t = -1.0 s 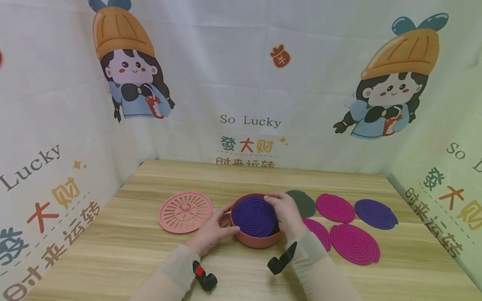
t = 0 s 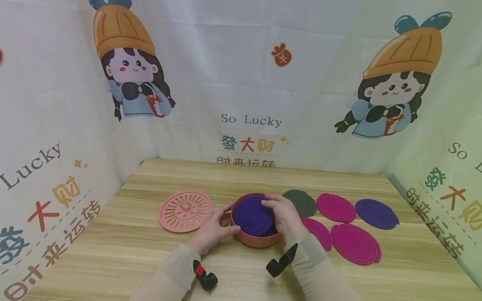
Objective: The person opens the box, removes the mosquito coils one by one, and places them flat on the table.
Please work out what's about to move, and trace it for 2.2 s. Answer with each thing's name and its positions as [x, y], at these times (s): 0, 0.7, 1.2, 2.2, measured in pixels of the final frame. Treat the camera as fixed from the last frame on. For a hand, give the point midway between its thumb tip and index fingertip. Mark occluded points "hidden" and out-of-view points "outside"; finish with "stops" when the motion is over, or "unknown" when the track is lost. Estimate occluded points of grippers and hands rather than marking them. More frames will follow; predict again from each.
purple mosquito coil: [254, 217] [253, 215] [253, 215] [283, 205]
right hand: [256, 195] [257, 195] [258, 197] [286, 192]

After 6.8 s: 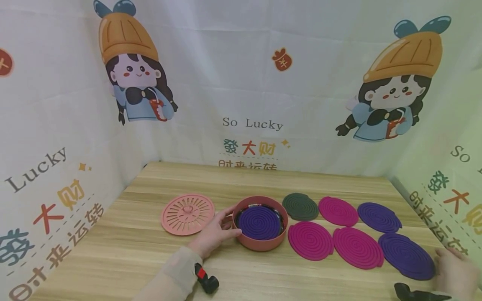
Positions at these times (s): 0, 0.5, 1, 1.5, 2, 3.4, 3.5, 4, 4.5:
right hand: [422, 238] [365, 206] [307, 192] [278, 192] [262, 195] [258, 197] stops

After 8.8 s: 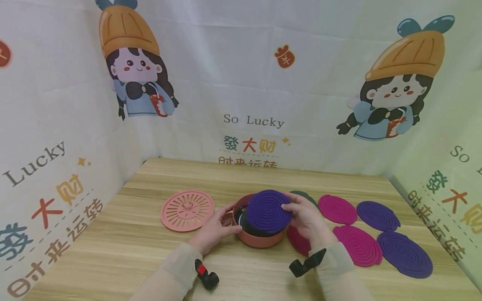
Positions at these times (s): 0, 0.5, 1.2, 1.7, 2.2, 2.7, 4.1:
purple mosquito coil: [270, 211] [289, 217] [313, 237] [329, 264] [334, 278] [339, 286] [321, 290]
right hand: [273, 196] [291, 202] [311, 218] [318, 239] [318, 251] [318, 257] [324, 250]

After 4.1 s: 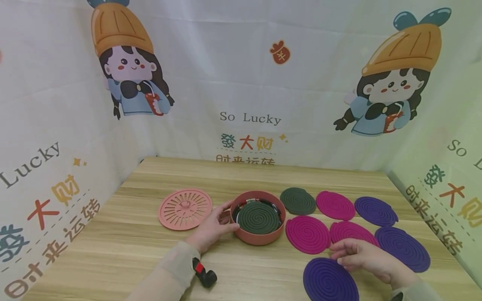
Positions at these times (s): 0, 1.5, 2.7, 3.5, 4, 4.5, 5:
right hand: [322, 247] [257, 193] [253, 197] [252, 195] [253, 194] [253, 192] [255, 189]

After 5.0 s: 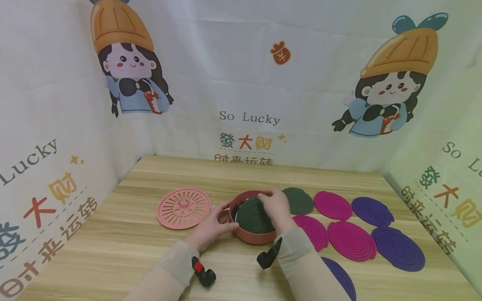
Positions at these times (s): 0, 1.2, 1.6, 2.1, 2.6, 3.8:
dark green mosquito coil: [257, 215] [255, 214] [254, 214] [254, 213] [254, 213] [256, 204]

